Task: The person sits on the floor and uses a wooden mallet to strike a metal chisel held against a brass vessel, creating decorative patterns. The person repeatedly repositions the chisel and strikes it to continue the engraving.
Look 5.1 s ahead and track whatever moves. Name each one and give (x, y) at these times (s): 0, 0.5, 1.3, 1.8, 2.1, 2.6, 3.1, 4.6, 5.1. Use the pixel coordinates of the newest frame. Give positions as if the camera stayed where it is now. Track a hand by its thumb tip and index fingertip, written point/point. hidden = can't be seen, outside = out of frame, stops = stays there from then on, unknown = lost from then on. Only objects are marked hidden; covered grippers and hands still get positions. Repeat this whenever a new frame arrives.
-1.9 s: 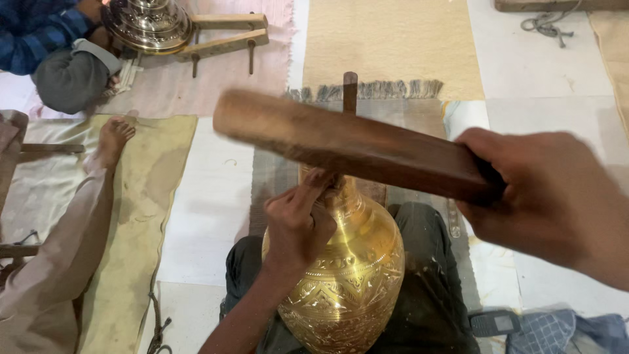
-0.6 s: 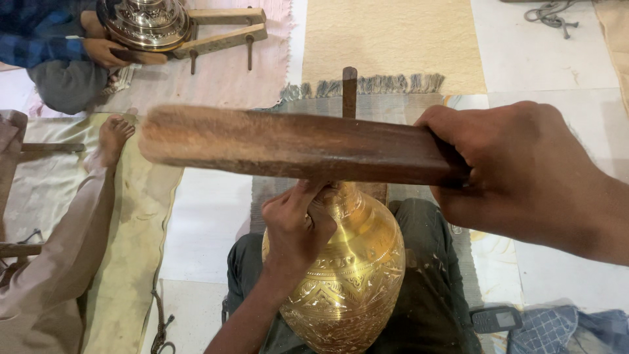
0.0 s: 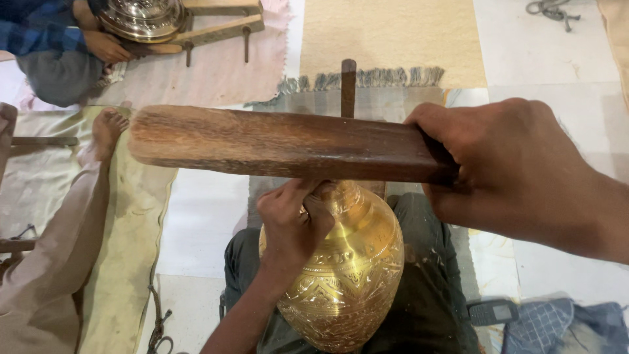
wooden mallet: (297, 144) (263, 148) (270, 150) (296, 147) (298, 155) (253, 149) (266, 155) (306, 147) (281, 132)
left hand: (314, 194)/(326, 173) (305, 194)/(308, 186) (303, 189)/(299, 200) (310, 201)/(316, 181) (311, 198)/(321, 183) (310, 198)/(317, 184) (316, 203)/(316, 193) (312, 196)/(329, 180) (311, 190)/(325, 170)
right hand: (435, 186)/(423, 149) (428, 190)/(416, 145) (438, 189)/(427, 153) (438, 181)/(419, 141) (439, 185)/(424, 143) (439, 178)/(414, 131) (434, 173)/(420, 135) (446, 171)/(442, 144) (428, 171)/(433, 147)

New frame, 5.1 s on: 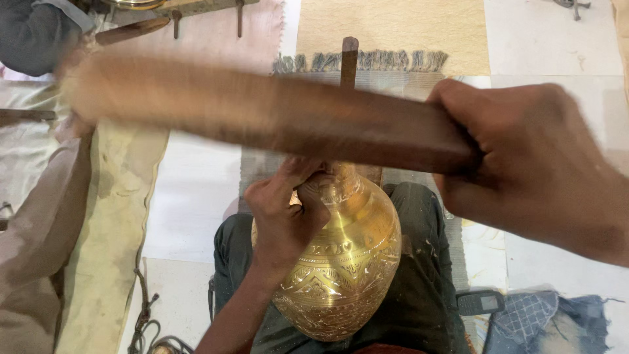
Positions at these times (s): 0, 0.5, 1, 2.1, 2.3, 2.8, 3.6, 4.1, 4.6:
wooden mallet: (275, 115) (321, 135) (312, 134) (325, 120) (443, 112) (469, 260) (424, 250) (428, 268) (421, 245)
metal chisel: hidden hidden hidden (326, 168) (279, 153) (273, 122) (231, 156) (246, 155) (264, 141)
engraved brass vase: (331, 246) (331, 246) (331, 246) (331, 246) (331, 246) (338, 229) (332, 240) (330, 246) (328, 241)
left hand: (306, 181)/(322, 160) (309, 177)/(326, 169) (308, 176)/(329, 154) (307, 185)/(323, 155) (287, 155)/(291, 157) (289, 129)/(283, 105) (248, 167)/(242, 141) (262, 173)/(257, 137) (288, 173)/(280, 144)
right hand: (437, 166)/(445, 140) (453, 166)/(456, 143) (454, 162)/(453, 142) (447, 180)/(449, 154) (446, 191)/(456, 169) (416, 247)/(424, 235) (393, 281)/(400, 261) (382, 295)/(387, 274) (387, 289)/(386, 268)

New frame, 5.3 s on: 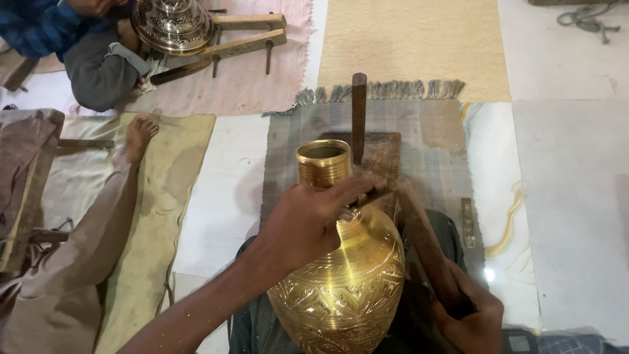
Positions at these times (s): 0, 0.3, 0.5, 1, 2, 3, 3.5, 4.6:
wooden mallet: (429, 251) (437, 235) (446, 225) (448, 175) (452, 184) (422, 184) (508, 156) (420, 186)
metal chisel: (366, 199) (368, 203) (372, 202) (364, 196) (361, 203) (360, 200) (363, 202) (328, 193)
engraved brass vase: (334, 262) (340, 255) (342, 252) (345, 251) (344, 253) (344, 251) (344, 249) (335, 255)
left hand: (337, 221)/(372, 183) (338, 230)/(370, 186) (336, 232)/(369, 189) (332, 236)/(355, 185) (328, 242)/(354, 195) (335, 241)/(355, 190) (324, 234)/(359, 188) (312, 221)/(318, 189)
right hand: (436, 300)/(447, 260) (447, 288)/(463, 242) (467, 272)/(469, 229) (464, 227)/(488, 173) (459, 234)/(481, 184) (455, 237)/(465, 187) (472, 224)/(488, 187) (457, 235)/(455, 187)

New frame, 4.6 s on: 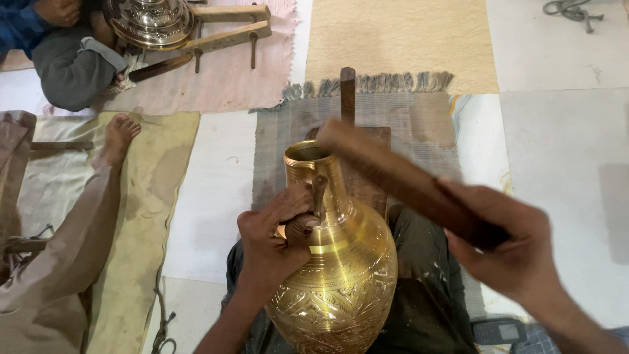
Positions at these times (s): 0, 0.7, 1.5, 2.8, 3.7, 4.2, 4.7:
wooden mallet: (413, 187) (359, 149) (456, 150) (431, 117) (392, 170) (476, 217) (330, 132)
metal chisel: (318, 197) (322, 194) (334, 198) (331, 196) (314, 186) (305, 193) (312, 185)
engraved brass vase: (328, 260) (326, 266) (322, 265) (321, 266) (319, 271) (314, 268) (311, 273)
left hand: (303, 225)/(308, 193) (305, 222)/(311, 185) (308, 223)/(322, 187) (310, 228)/(318, 187) (308, 198)/(309, 190) (301, 201)/(301, 174) (302, 202)/(307, 177)
right hand: (451, 236)/(448, 187) (441, 191)/(410, 146) (464, 228)/(480, 175) (424, 202)/(445, 128) (451, 225)/(433, 173) (453, 273)/(461, 267) (408, 202)/(398, 178)

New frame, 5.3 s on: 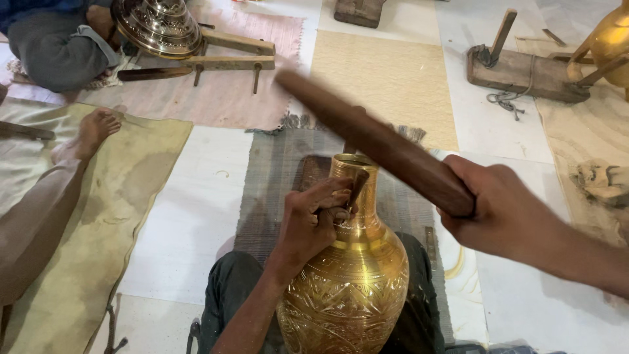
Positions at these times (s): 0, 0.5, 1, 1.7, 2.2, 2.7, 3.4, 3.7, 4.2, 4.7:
wooden mallet: (376, 144) (421, 129) (384, 166) (375, 171) (378, 166) (389, 141) (386, 149) (485, 101) (435, 251) (426, 269)
metal chisel: (355, 191) (359, 196) (359, 194) (353, 199) (355, 197) (357, 196) (332, 190) (294, 172) (356, 166) (387, 188)
engraved brass vase: (344, 271) (344, 273) (342, 271) (342, 273) (341, 271) (340, 271) (339, 265) (335, 262) (350, 259) (370, 255)
left hand: (337, 204)/(354, 181) (336, 204)/(359, 186) (342, 208)/(359, 180) (351, 222)/(354, 183) (330, 204)/(353, 184) (331, 206)/(356, 183) (327, 199)/(341, 177) (304, 189)/(299, 167) (351, 184)/(358, 157) (381, 225)/(389, 179)
right hand: (441, 222)/(443, 200) (454, 227)/(454, 206) (445, 224)/(441, 199) (444, 226)/(440, 201) (448, 223)/(449, 203) (442, 218)/(447, 199) (417, 230)/(432, 210) (438, 221)/(448, 201) (423, 300)/(434, 289) (416, 310)/(425, 301)

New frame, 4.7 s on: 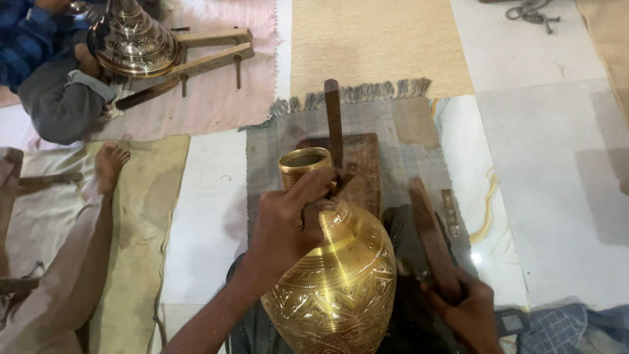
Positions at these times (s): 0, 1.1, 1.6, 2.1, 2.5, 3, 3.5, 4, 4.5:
wooden mallet: (434, 244) (471, 199) (417, 213) (486, 207) (488, 217) (424, 222) (430, 230) (486, 232) (417, 235)
metal chisel: (339, 186) (358, 192) (359, 192) (359, 195) (361, 195) (362, 196) (367, 198) stops
engraved brass vase: (328, 264) (339, 255) stops
left hand: (342, 226)/(336, 177) (318, 220)/(356, 178) (317, 219)/(354, 180) (318, 218)/(354, 180) (315, 217)/(355, 180) (332, 217)/(357, 182) (349, 221)/(362, 185) (338, 227)/(359, 186) (336, 218)/(363, 185)
right hand: (427, 290)/(437, 278) (442, 243)/(445, 239) (439, 251)/(443, 234) (440, 239)/(446, 235) (440, 245)/(447, 237) (439, 263)/(443, 241) (432, 267)/(436, 244) (431, 256)/(436, 252) (426, 272)/(434, 254)

